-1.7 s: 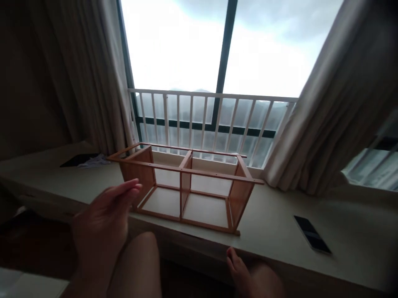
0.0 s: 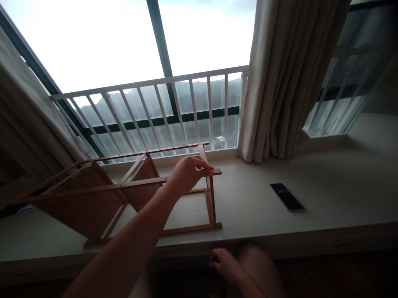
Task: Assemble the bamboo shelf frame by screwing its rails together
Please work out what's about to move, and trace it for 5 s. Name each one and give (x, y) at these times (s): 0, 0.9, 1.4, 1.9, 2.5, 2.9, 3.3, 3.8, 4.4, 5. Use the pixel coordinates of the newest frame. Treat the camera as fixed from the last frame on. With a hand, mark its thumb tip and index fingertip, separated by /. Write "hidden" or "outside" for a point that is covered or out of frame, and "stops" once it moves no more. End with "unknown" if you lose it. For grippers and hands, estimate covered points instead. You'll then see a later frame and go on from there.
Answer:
small metal hex key: hidden (212, 255) (228, 227) (213, 161) (210, 161) stops
right hand: (213, 266)/(211, 265) (215, 257)/(212, 257) (231, 221)/(231, 224) (210, 153)/(220, 158) (204, 154)/(217, 156) (204, 156)/(216, 158) (205, 154)/(218, 156) (204, 155)/(215, 157) (209, 159)/(214, 161) (204, 156)/(212, 162)

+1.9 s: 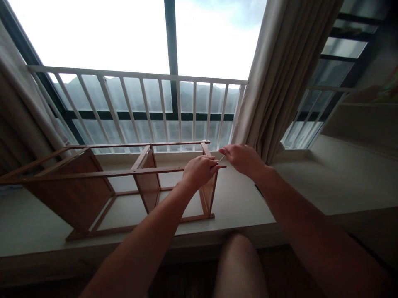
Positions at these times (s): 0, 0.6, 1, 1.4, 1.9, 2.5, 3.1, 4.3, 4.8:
right hand: (221, 149)/(226, 155) (215, 150)/(223, 154) (216, 152)/(222, 155) (217, 150)/(224, 153) (215, 151)/(221, 154) (218, 154)/(221, 158) (216, 152)/(219, 158) (215, 152)/(215, 147) (217, 149)/(223, 151)

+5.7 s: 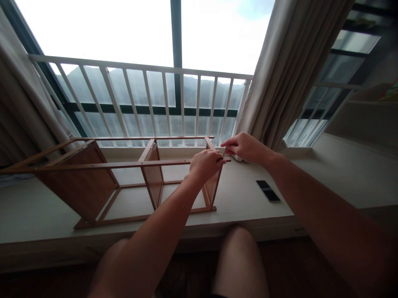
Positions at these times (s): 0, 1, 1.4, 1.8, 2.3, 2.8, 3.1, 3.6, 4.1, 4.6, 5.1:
right hand: (227, 149)/(220, 148) (225, 148)/(218, 143) (226, 148)/(220, 149) (228, 150)/(220, 146) (232, 150)/(221, 149) (225, 150)/(220, 146) (224, 148)/(226, 151) (224, 140)/(231, 146) (227, 146)/(234, 153) (228, 147)/(232, 154) (225, 149)/(231, 154)

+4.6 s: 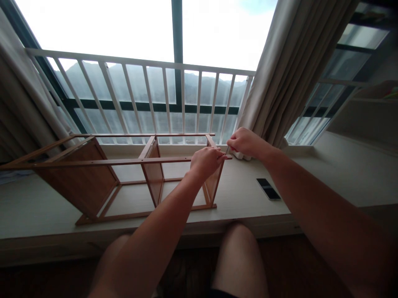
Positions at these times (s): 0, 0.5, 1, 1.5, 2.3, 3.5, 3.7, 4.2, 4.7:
right hand: (230, 144)/(234, 151) (227, 146)/(233, 152) (231, 146)/(230, 150) (223, 144)/(233, 150) (221, 143)/(233, 148) (226, 140)/(231, 149) stops

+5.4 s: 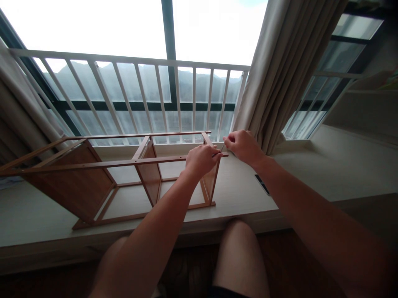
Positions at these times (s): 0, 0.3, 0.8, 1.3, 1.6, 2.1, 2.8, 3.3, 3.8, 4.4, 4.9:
left hand: (222, 154)/(221, 156) (223, 157)/(220, 155) (223, 158)/(219, 156) (223, 158)/(218, 157) (222, 157)/(217, 158) (218, 158)/(221, 155) (222, 159)/(218, 150) (224, 157)/(219, 147) stops
right hand: (224, 138)/(229, 148) (223, 141)/(225, 147) (224, 142)/(221, 147) (229, 143)/(216, 145) (227, 144)/(215, 148) (228, 143)/(217, 146) (228, 142)/(219, 147) (226, 142)/(220, 148) (218, 139)/(220, 145) stops

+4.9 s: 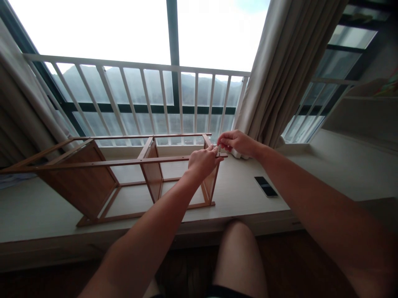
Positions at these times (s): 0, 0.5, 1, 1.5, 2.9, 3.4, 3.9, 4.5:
right hand: (219, 142)/(219, 146) (218, 141)/(223, 147) (220, 143)/(215, 145) (219, 144)/(213, 145) (220, 146)/(212, 141) (219, 145)/(220, 139) (219, 142)/(227, 140) (220, 141)/(223, 146)

